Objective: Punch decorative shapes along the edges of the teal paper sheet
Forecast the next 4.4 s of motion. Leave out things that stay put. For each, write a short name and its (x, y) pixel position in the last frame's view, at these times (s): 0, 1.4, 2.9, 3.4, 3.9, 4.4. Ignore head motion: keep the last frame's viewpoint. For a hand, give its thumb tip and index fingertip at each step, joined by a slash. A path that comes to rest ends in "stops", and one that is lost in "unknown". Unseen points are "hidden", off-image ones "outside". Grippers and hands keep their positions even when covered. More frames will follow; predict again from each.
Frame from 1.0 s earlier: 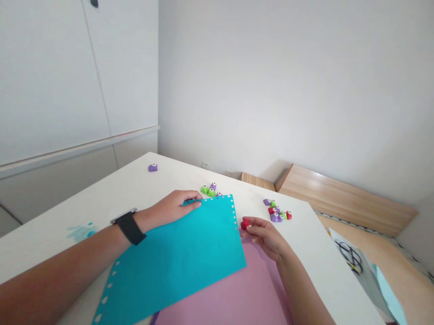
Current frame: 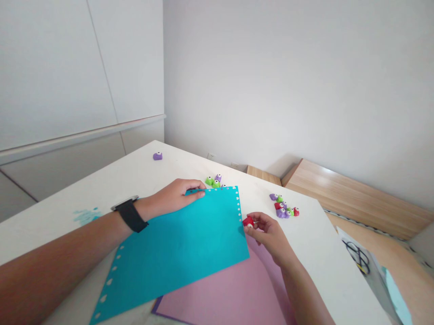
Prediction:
right hand: (246, 227)/(247, 218) (246, 228)/(246, 220) (244, 228)/(239, 221) (242, 235)/(242, 229) stops

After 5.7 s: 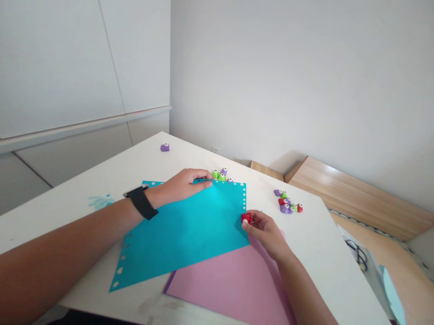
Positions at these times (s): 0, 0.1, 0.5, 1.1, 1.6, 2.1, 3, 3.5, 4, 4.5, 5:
teal paper sheet: (189, 230) (188, 229) (186, 234) (178, 266) (179, 266) (179, 262) (182, 251) (180, 252) (184, 233) (186, 230) (187, 229)
red craft punch: (246, 218) (247, 219) (270, 208) (249, 189) (235, 181) stops
purple craft punch: (277, 192) (277, 192) (277, 192) (277, 192) (277, 192) (276, 192) (266, 194) (260, 197) (256, 207) (251, 220) (252, 220)
left hand: (214, 183)/(217, 183) (213, 184)/(216, 184) (213, 189)/(215, 189) (215, 220)/(217, 220) (214, 220)/(216, 220) (214, 219)/(217, 219) (216, 204)/(217, 205) (216, 205)/(217, 206) (211, 182)/(214, 183) stops
right hand: (246, 224)/(244, 219) (248, 223)/(246, 211) (270, 208)/(267, 205) (245, 186)/(246, 188) (238, 173)/(237, 178) (278, 192)/(280, 190) (264, 199)/(266, 192) (262, 203)/(257, 194) (253, 212)/(254, 203) (250, 228)/(250, 216) (251, 228)/(251, 215)

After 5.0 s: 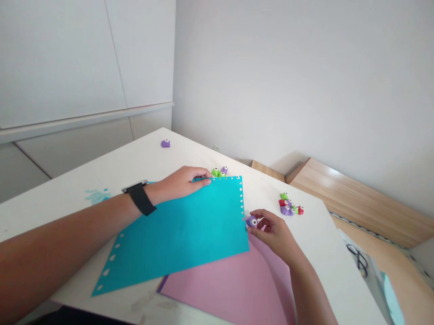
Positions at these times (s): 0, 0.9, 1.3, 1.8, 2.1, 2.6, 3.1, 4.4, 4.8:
teal paper sheet: (184, 227) (185, 227) (185, 227) (183, 225) (183, 225) (186, 224) (185, 224) (186, 222) (186, 218)
purple craft punch: (252, 221) (251, 222) (252, 223) (249, 226) (248, 229) (247, 228) (245, 226) (246, 221) (246, 220)
right hand: (250, 229)/(251, 216) (250, 229)/(251, 217) (250, 230)/(251, 218) (248, 235)/(249, 222) (246, 239)/(248, 226) (243, 238)/(246, 224) (249, 226)/(242, 219) (244, 226)/(241, 220) (245, 226)/(242, 223)

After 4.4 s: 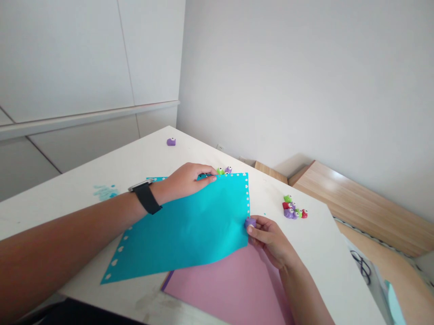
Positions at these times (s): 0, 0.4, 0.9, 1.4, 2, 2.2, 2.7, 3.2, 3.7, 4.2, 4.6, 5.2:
teal paper sheet: (190, 221) (191, 218) (191, 215) (191, 210) (190, 212) (191, 212) (185, 219) (188, 210) (192, 207) stops
purple craft punch: (250, 223) (250, 222) (250, 224) (249, 224) (248, 223) (247, 224) (243, 227) (243, 224) stops
left hand: (217, 179)/(220, 178) (217, 177)/(221, 176) (217, 175)/(221, 175) (215, 176)/(219, 174) (216, 175)/(219, 174) (217, 174)/(219, 174) (218, 189)/(219, 175) (218, 185)/(224, 179) stops
right hand: (248, 228)/(245, 222) (249, 228)/(246, 224) (248, 228)/(244, 222) (249, 229)/(245, 222) (246, 229)/(244, 222) (246, 230)/(243, 223) (243, 236)/(240, 220) (243, 228)/(240, 219) (241, 233)/(238, 222) (240, 232)/(238, 220) (240, 230)/(237, 220) (239, 227)/(236, 218)

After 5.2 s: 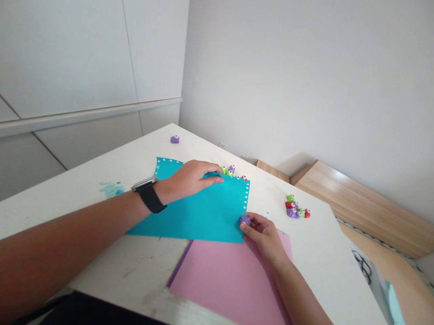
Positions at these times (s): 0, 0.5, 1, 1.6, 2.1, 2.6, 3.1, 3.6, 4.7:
teal paper sheet: (195, 203) (186, 207) (181, 242) (182, 246) (189, 237) (198, 222) (191, 231) (191, 225) (195, 227)
purple craft punch: (245, 221) (259, 211) (260, 201) (243, 186) stops
purple craft punch: (290, 212) (290, 212) (290, 212) (290, 212) (290, 212) (290, 212) (294, 210) (279, 252) (258, 268)
left hand: (224, 181)/(225, 177) (220, 184)/(220, 179) (223, 215)/(225, 208) (226, 221)/(233, 208) (234, 202)/(239, 188) (212, 313)/(234, 278) (223, 291)/(235, 260) (223, 274)/(233, 260) (219, 302)/(235, 303)
right hand: (244, 226)/(240, 217) (266, 211)/(259, 207) (260, 202)/(259, 202) (254, 185)/(251, 189) (247, 224)/(249, 228) (255, 212)/(254, 216) (290, 211)/(294, 210) (282, 257)/(280, 248) (256, 279)/(254, 262)

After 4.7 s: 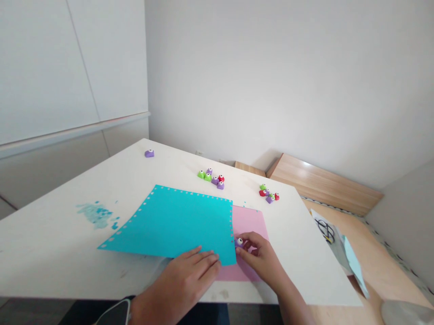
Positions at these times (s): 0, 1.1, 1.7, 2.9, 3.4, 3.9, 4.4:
teal paper sheet: (182, 222) (185, 220) (182, 222) (177, 225) (175, 233) (173, 244) (173, 241)
purple craft punch: (239, 243) (238, 252) (240, 249) (226, 267) (224, 280) (221, 310) (222, 299)
left hand: (210, 270)/(223, 268) (207, 272)/(222, 268) (211, 279)/(221, 274) (213, 291)/(222, 285) (210, 308)/(220, 306) outside outside
right hand: (238, 250)/(236, 240) (235, 258)/(236, 251) (238, 253)/(239, 250) (226, 274)/(229, 264) (224, 289)/(221, 280) (214, 311)/(217, 301) (220, 307)/(220, 293)

